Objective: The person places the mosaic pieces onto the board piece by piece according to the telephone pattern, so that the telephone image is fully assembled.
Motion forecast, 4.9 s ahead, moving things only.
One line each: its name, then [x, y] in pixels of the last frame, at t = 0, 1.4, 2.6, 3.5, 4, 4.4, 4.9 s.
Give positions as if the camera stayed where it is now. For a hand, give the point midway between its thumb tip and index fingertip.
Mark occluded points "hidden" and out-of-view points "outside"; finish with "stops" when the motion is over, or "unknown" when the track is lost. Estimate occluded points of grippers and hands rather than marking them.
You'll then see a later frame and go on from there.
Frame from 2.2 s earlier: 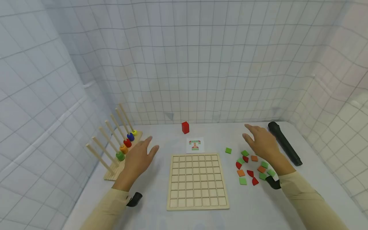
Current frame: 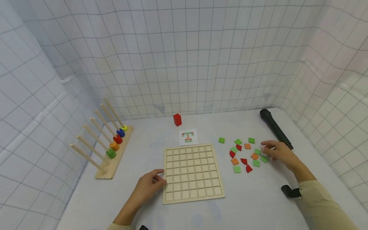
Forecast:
light green square tile: [258, 151] [259, 151] [260, 146] [250, 140] [237, 139] [228, 141] [220, 143]
right hand: [254, 147] [250, 151] [252, 147] [243, 141] [230, 140] [222, 141] [213, 144]

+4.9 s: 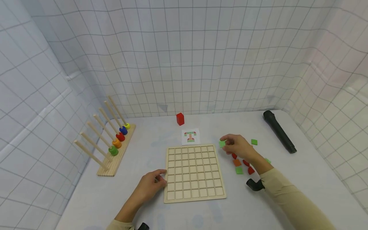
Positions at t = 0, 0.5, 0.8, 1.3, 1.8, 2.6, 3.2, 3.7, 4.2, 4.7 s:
light green square tile: [223, 144] [213, 148] [210, 151] [208, 155] [206, 160] stops
right hand: [216, 144] [207, 149] [204, 152] [203, 156] [200, 160] [201, 161] [200, 161] [200, 161] [203, 158] [227, 140]

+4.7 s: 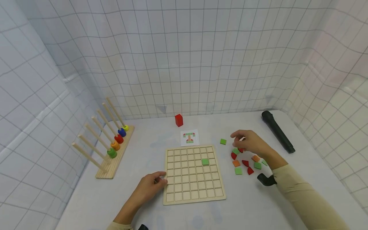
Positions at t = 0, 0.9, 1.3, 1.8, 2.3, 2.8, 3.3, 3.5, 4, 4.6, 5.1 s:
red quarter-circle tile: [241, 150] [241, 150] [240, 149] [241, 148] [240, 145] [233, 141] [226, 140] [221, 143] [211, 146] [205, 153] [203, 154]
left hand: [162, 177] [161, 181] [161, 181] [161, 181] [162, 184] [162, 186] unknown
right hand: [226, 141] [233, 147] [233, 149] [233, 150] [232, 145] [225, 141] [218, 140] [214, 142] [204, 147] [199, 153] [197, 156]

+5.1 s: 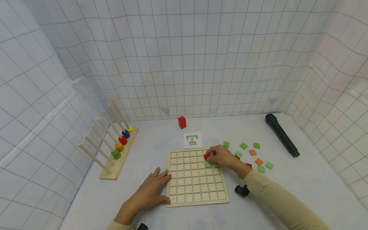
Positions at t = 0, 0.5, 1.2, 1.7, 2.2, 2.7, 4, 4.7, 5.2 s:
green square tile: [256, 145] [256, 145] [256, 145] [256, 145] [256, 145] [256, 145] [258, 143] [257, 137] [249, 131]
right hand: [200, 158] [201, 159] [203, 158] [212, 149] [241, 132] [250, 137] [250, 145] [247, 136] [243, 131]

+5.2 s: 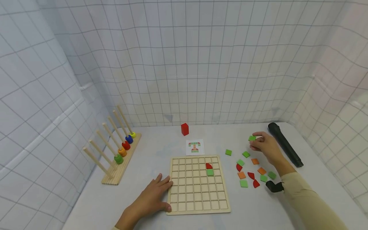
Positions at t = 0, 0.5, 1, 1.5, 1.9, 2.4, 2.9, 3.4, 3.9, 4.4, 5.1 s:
green square tile: [252, 139] [237, 140] [215, 149] [207, 155] [205, 160] [203, 165] stops
right hand: [245, 138] [231, 140] [210, 148] [202, 155] [199, 160] [197, 165] [197, 166] [198, 166] [216, 149] [238, 142] [241, 148]

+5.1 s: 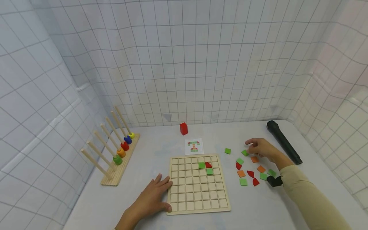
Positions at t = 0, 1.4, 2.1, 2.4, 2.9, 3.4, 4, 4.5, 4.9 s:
green square tile: [245, 153] [245, 151] [244, 146] [241, 143] [231, 138] [219, 140] [202, 150] [195, 162] [194, 165]
right hand: [240, 147] [238, 153] [238, 146] [235, 143] [226, 138] [213, 139] [197, 151] [189, 163] [189, 166]

